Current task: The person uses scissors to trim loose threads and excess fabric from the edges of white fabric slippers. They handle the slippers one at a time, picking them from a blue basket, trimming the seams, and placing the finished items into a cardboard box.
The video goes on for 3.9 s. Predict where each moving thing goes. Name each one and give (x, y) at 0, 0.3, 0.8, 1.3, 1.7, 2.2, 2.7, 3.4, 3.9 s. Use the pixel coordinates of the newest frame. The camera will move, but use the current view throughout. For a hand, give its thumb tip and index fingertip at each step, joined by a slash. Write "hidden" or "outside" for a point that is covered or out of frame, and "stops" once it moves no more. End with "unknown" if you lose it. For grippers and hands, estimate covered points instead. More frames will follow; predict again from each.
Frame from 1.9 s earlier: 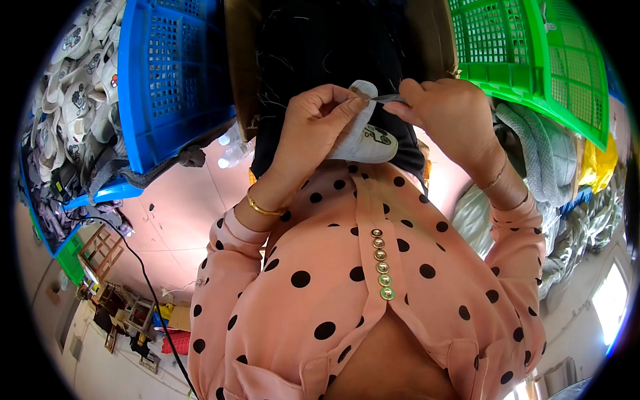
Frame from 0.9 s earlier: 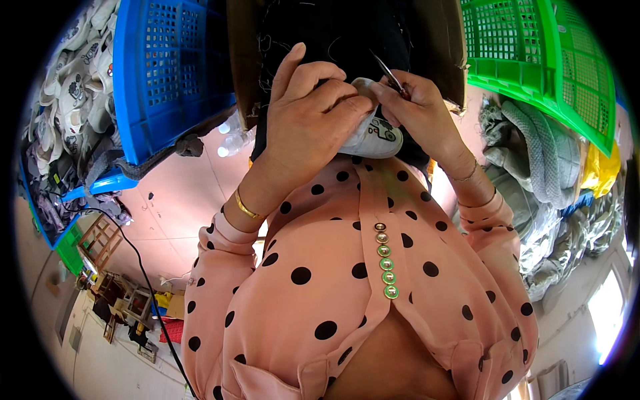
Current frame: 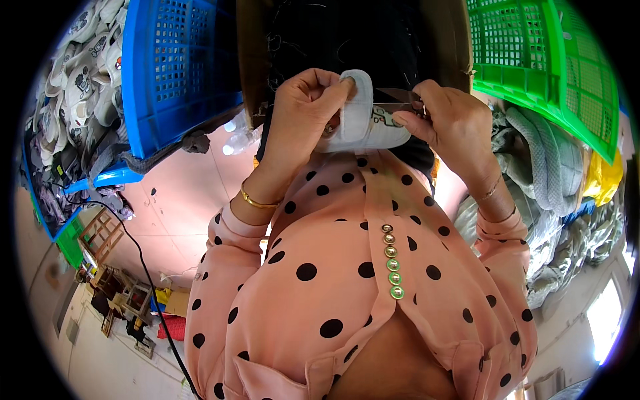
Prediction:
white fabric slipper with tractor print: (360, 122) (357, 122) (355, 124) (356, 125) (358, 125) (361, 124) (360, 126) (350, 116) (347, 117)
small metal thread snips: (402, 104) (395, 102) (391, 100) (393, 100) (391, 98) (400, 80) (389, 94) (370, 66) (375, 79)
left hand: (350, 83)/(348, 89) (344, 83)/(341, 90) (343, 88)/(339, 93) (340, 85)/(339, 95) (344, 88)/(341, 96) (343, 95)/(339, 102) (345, 93)/(343, 97) (341, 101)/(336, 114) (337, 78)/(341, 102)
right hand: (392, 115)/(425, 104) (387, 113)/(427, 111) (379, 109)/(417, 109) (388, 112)/(424, 108) (389, 114)/(427, 108) (388, 103)/(414, 97) (394, 80)/(408, 70) (356, 81)/(362, 91) (357, 93)/(373, 84)

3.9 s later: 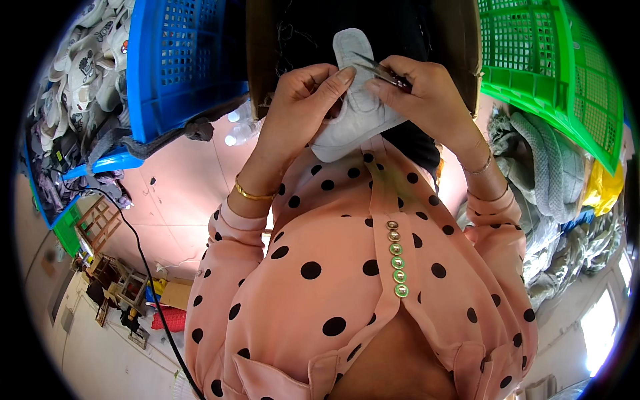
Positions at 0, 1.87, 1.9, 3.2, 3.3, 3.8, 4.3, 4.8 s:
white fabric slipper with tractor print: (358, 110) (388, 71) (387, 73) (408, 52) (403, 57) (388, 65) (374, 119) (370, 144)
small metal thread snips: (387, 74) (414, 52) (412, 57) (468, 96) (466, 96) (475, 56) (437, 92) (397, 112)
left hand: (350, 69)/(352, 94) (364, 82)/(375, 82) (369, 86)/(378, 84) (393, 113)/(401, 113) (392, 120)/(396, 124) (368, 139)/(381, 129) (342, 113)/(350, 102) (353, 137)/(355, 132)
right hand: (368, 86)/(384, 78) (402, 54)/(413, 45) (402, 56)/(412, 48) (490, 64)/(431, 63) (479, 65)/(436, 73) (455, 64)/(443, 58) (426, 96)/(425, 74) (378, 129)/(375, 120)

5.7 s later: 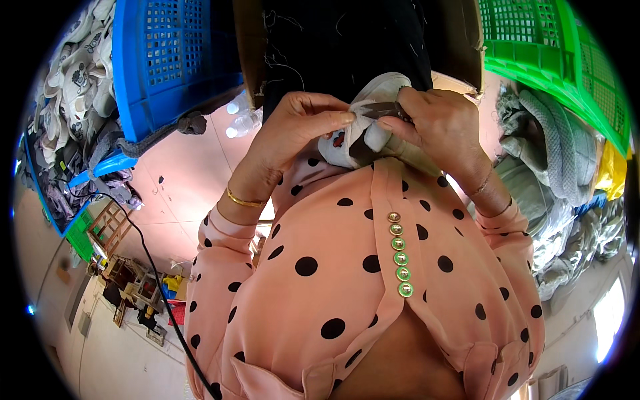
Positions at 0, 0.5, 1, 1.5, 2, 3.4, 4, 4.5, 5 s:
white fabric slipper with tractor print: (368, 125) (366, 125) (367, 122) (367, 124) (367, 112) (368, 113) (368, 112) (370, 84) (368, 83)
small metal thread snips: (385, 110) (382, 111) (383, 100) (384, 88) (389, 90) (394, 88) (404, 78) (398, 107) (406, 98)
left hand: (350, 119)/(355, 115) (352, 118)/(357, 114) (352, 117)/(357, 112) (352, 118)/(360, 113) (348, 96)/(356, 86) (345, 98)/(353, 93) (345, 110)/(347, 97) (367, 115)/(367, 96) (361, 95)/(360, 92)
right hand: (382, 126)/(414, 113) (377, 123)/(409, 116) (380, 112)/(406, 103) (386, 81)/(394, 70) (381, 105)/(408, 88) (385, 105)/(401, 96) (381, 86)/(383, 90) (375, 117)/(379, 118) (384, 108)/(386, 106)

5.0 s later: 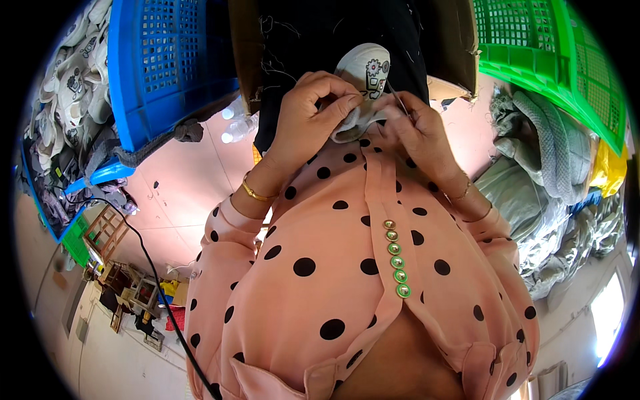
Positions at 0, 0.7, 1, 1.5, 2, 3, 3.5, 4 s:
white fabric slipper with tractor print: (364, 90) (363, 92) (363, 94) (368, 99) (376, 99) (374, 101) (364, 104) (398, 90)
small metal thread snips: (402, 104) (381, 108) (402, 52) (403, 67) (407, 72) (380, 66) (406, 66) (504, 62)
left hand: (357, 102)/(356, 99) (349, 100)/(347, 102) (327, 89)/(335, 95) (357, 78)/(354, 65) (362, 70)/(367, 64) (357, 70)/(355, 66) (334, 122)/(331, 84) (350, 59)/(355, 58)
right hand: (380, 114)/(382, 112) (380, 117)/(409, 104) (385, 70)/(400, 52) (383, 78)/(393, 60) (389, 82)/(403, 71) (383, 77)/(414, 71) (394, 85)/(400, 68) (458, 55)/(453, 51)

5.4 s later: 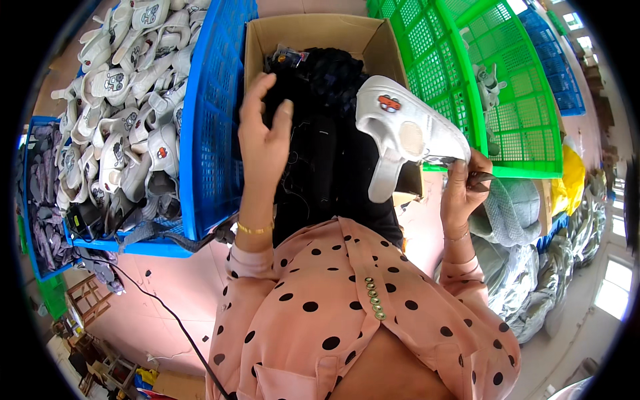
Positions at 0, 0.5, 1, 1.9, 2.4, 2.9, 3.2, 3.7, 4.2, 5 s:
white fabric slipper with tractor print: (408, 126) (383, 119) (360, 125) (360, 208) (346, 225) (343, 225) (347, 222) (352, 221) (354, 224) (349, 222)
small metal thread snips: (477, 181) (442, 160) (408, 180) (372, 191) (370, 194) (376, 203) (372, 196) (368, 190) (369, 191) (381, 198)
left hand: (287, 104)/(276, 83) (360, 142)/(346, 96) (370, 173)/(349, 123) (351, 235)/(347, 224) (349, 213)/(350, 203) (352, 202)/(351, 198) (352, 202)/(353, 198) (351, 204)/(353, 198) (352, 205)/(352, 201) (335, 200)/(339, 180)
right hand: (451, 160)/(462, 151) (426, 155)/(419, 153) (394, 164)/(398, 161) (374, 199)/(378, 195) (370, 202)/(374, 203) (380, 209)/(398, 201) (391, 199)/(393, 195) (394, 196)/(393, 199) (392, 198)/(390, 202) (365, 208)/(378, 209)

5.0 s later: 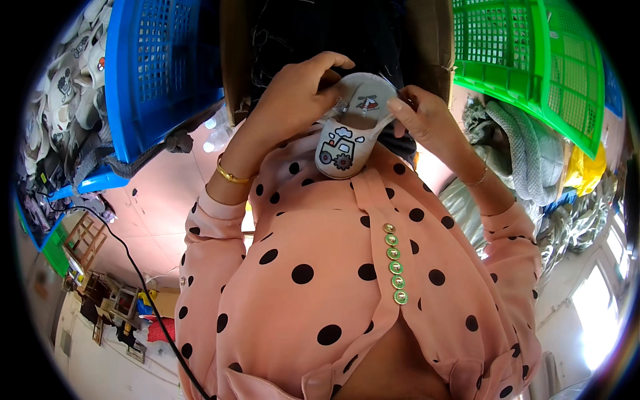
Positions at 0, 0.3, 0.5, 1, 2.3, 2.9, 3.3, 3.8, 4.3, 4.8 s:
white fabric slipper with tractor print: (353, 122) (359, 94) (360, 101) (364, 102) (353, 106) stops
small metal thread snips: (404, 97) (409, 77) (406, 87) (394, 101) (388, 118) (377, 117) stops
left hand: (336, 89)/(345, 62) (331, 77)/(338, 61) (327, 95)/(340, 77) (347, 132)/(352, 117) (351, 149)/(366, 137) (345, 151)/(366, 132) (345, 153)/(364, 132) unknown
right hand: (379, 106)/(396, 111) (392, 96)/(396, 89) (390, 99)/(393, 91) (387, 113)/(389, 103) (390, 128)/(412, 120) (382, 127)/(404, 129) (379, 125)/(402, 125) stops

